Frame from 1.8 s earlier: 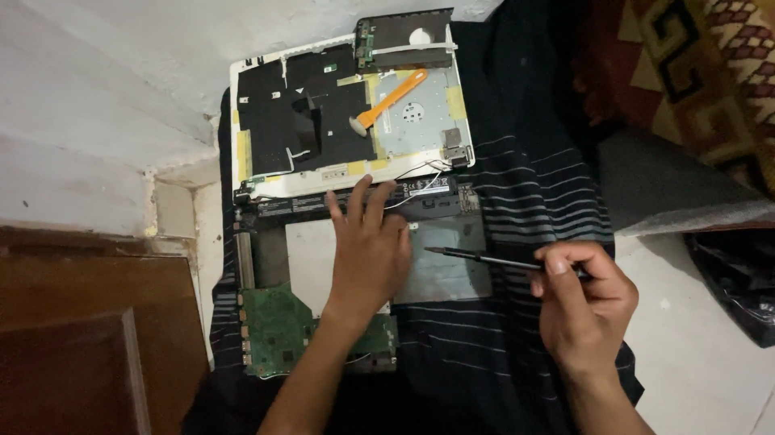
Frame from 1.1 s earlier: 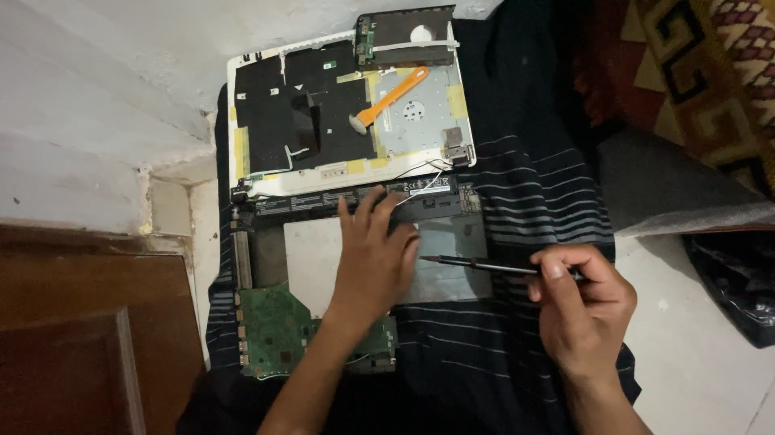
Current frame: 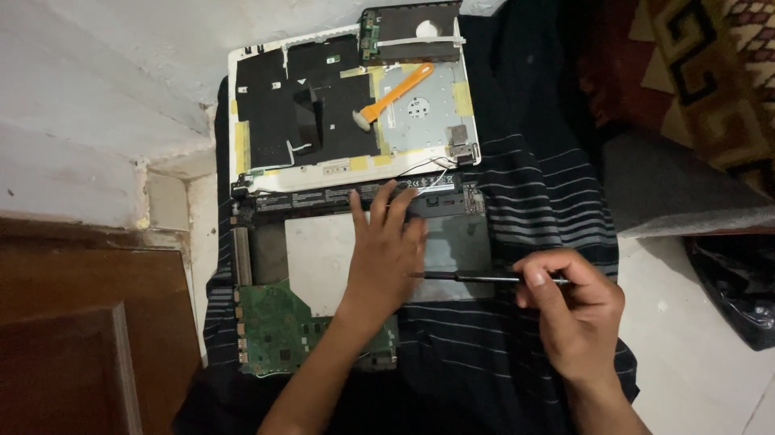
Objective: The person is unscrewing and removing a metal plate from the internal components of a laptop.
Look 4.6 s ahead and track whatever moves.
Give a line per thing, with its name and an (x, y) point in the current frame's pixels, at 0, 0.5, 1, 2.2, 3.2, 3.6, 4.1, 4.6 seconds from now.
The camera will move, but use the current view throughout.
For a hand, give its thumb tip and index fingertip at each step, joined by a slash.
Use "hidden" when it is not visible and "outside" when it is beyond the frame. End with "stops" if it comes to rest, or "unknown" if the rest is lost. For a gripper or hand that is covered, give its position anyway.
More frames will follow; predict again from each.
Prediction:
black screwdriver: (490, 278) (487, 280) (485, 282) (517, 273) (509, 277) stops
left hand: (423, 233)/(420, 229) (408, 242)/(412, 229) (393, 238)/(394, 237) (405, 222)/(406, 228) (403, 233)/(398, 235) (408, 239)/(403, 241) (399, 228)/(396, 222) (433, 277)/(400, 237)
right hand: (535, 267)/(520, 275) (528, 268)/(513, 277) (528, 268)/(513, 277) (574, 263)/(560, 267) (565, 266)/(553, 270) (563, 265)/(547, 272) stops

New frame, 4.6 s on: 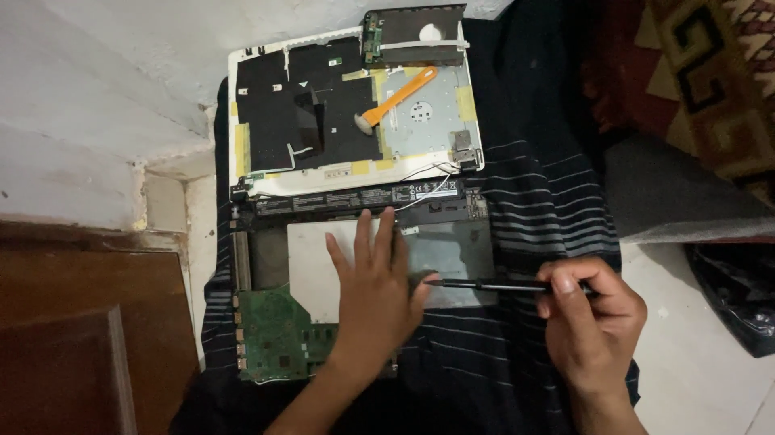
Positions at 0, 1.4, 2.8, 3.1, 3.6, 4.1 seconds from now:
black screwdriver: (507, 285) (505, 289) (511, 287) (518, 284) (535, 272) (530, 277)
small silver metal bracket: (411, 230) (416, 235) (412, 248) (412, 248) (412, 248) (419, 247)
left hand: (434, 280)/(401, 239) (415, 240)/(414, 238) (385, 242)/(389, 238) (391, 244)/(387, 225) (407, 260)/(407, 233) (415, 251)/(414, 251)
right hand: (561, 272)/(548, 280) (560, 275)/(547, 283) (570, 276)/(557, 282) (575, 273)/(561, 280) (594, 271)/(583, 278) (591, 274)/(577, 279)

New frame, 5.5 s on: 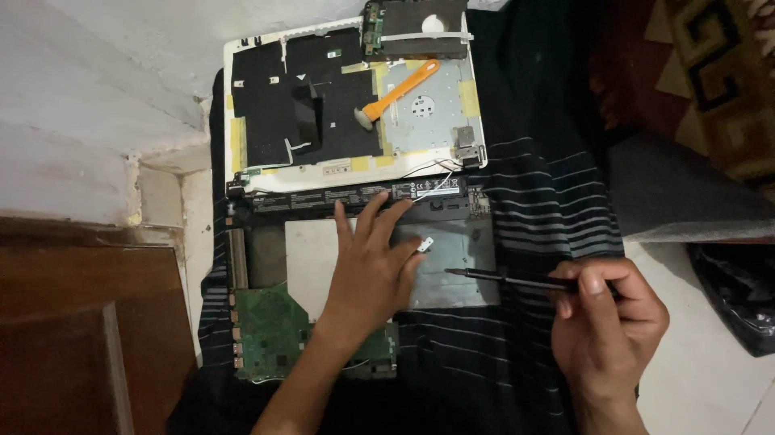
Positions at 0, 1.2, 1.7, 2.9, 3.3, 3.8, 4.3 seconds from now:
black screwdriver: (527, 279) (521, 285) (516, 286) (509, 292) (507, 293) (501, 296) (500, 296)
small silver metal bracket: (425, 244) (436, 244) stops
left hand: (421, 255)/(419, 247) (431, 251)/(423, 254) (437, 257)/(426, 248) (441, 254)/(434, 248) (436, 255)/(434, 249) stops
right hand: (589, 273)/(575, 279) (583, 276)/(570, 278) (577, 276)/(562, 280) (564, 278)/(552, 286) (562, 278)/(549, 286) (550, 281)/(539, 289) (550, 279)/(535, 289)

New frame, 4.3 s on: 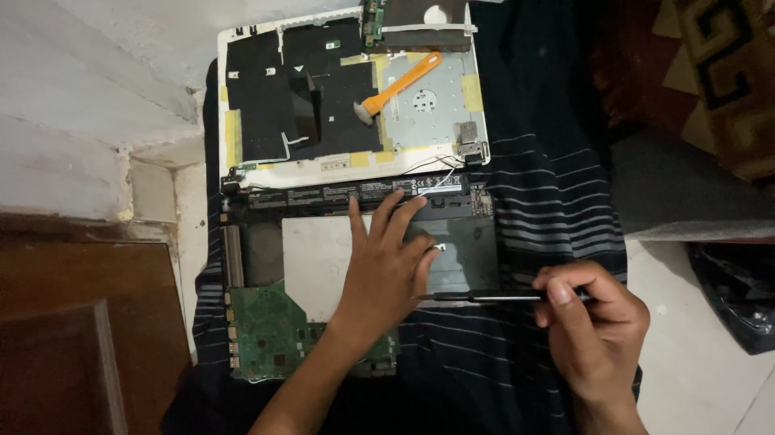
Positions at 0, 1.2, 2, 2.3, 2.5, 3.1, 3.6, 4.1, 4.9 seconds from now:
black screwdriver: (504, 296) (496, 300) (495, 304) stops
left hand: (433, 252)/(428, 251) (438, 255)/(427, 249) (381, 273)/(371, 240) (386, 275)/(361, 215) (380, 296)/(359, 233) (359, 330)/(360, 243) (363, 331)/(356, 239) (366, 330)/(359, 242) (370, 328)/(356, 240)
right hand: (556, 280)/(541, 289) (542, 285)/(530, 295) (542, 288)/(526, 297) (541, 287)/(525, 295) (539, 287)/(524, 296) (544, 290)/(526, 300) (543, 289)/(527, 297) (543, 290)/(527, 298) (538, 291)/(523, 302)

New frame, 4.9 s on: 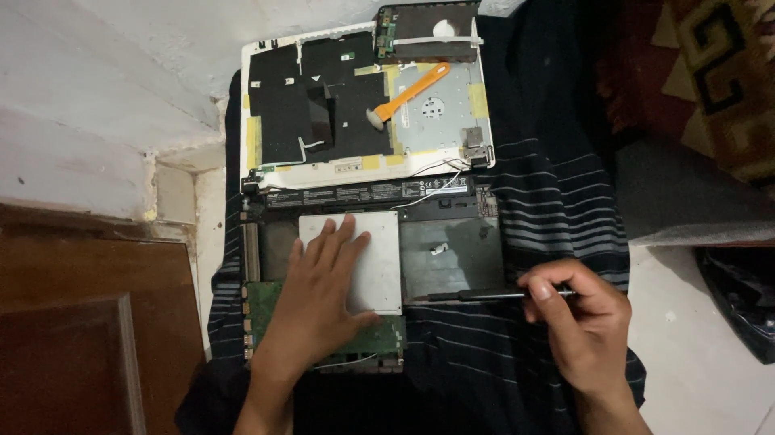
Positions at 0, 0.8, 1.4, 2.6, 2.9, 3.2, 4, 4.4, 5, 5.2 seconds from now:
black screwdriver: (492, 295) (483, 296) (482, 295) (489, 265) (484, 262) (504, 263) (529, 265) (528, 266) (449, 277) (438, 276)
silver metal plate (optical drive): (360, 266) (360, 266) (360, 266) (320, 259) (317, 252) (322, 251) (342, 252) (342, 252) (323, 255) (327, 254)
left hand: (378, 320)/(366, 235) (379, 320)/(367, 234) (379, 319)/(366, 235) (382, 325)/(344, 220) (383, 317)/(344, 217) (384, 312)/(348, 215) (442, 255)/(437, 248) (423, 247)/(419, 236) (376, 264)/(351, 210) (358, 289)/(333, 223)
right hand: (537, 278)/(523, 290) (520, 284)/(510, 292) (515, 288)/(509, 293) (506, 263)/(519, 267) (494, 265)/(505, 267) (523, 262)/(533, 261) (561, 261)/(569, 266) (557, 261)/(567, 267) (470, 282)/(475, 274) (460, 282)/(464, 274)

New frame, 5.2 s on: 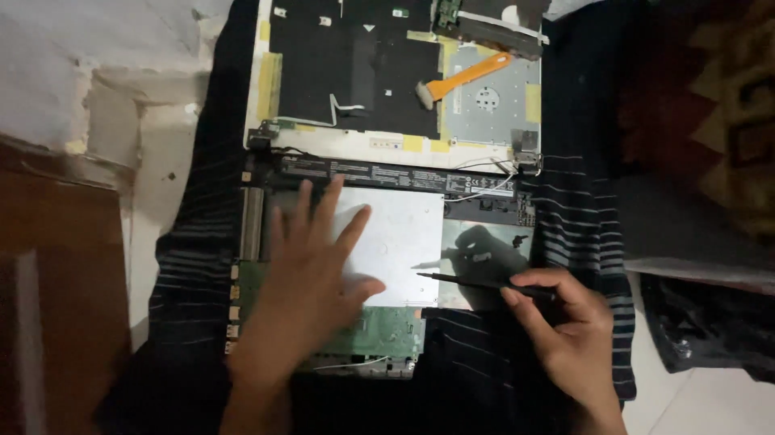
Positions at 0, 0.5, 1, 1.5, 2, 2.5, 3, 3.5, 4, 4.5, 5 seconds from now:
black screwdriver: (488, 284) (477, 279) (493, 261) (449, 222) (421, 232) (431, 238) (443, 140) (416, 140) (409, 139) stops
silver metal plate (optical drive): (383, 247) (367, 238) (354, 239) (369, 240) (369, 242) (365, 242) (364, 244) (366, 239) (371, 242) (361, 248) (370, 248)
left hand: (385, 285)/(367, 206) (310, 269)/(322, 180) (317, 270)/(333, 194) (331, 273)/(345, 200) (329, 265)/(344, 202) (331, 286)/(337, 192) (330, 273)/(339, 195) (329, 270)/(340, 194) (332, 270)/(343, 194) (329, 269)/(337, 201) (332, 265)/(339, 202)
right hand: (508, 293)/(514, 285) (499, 287)/(506, 280) (522, 269)/(531, 264) (485, 225)/(487, 220) (459, 239)/(457, 235) (470, 243)/(465, 242) (476, 153)/(470, 134) (447, 155)/(443, 135) (397, 217)/(396, 185) (347, 213)/(366, 188) (403, 203)/(416, 191)

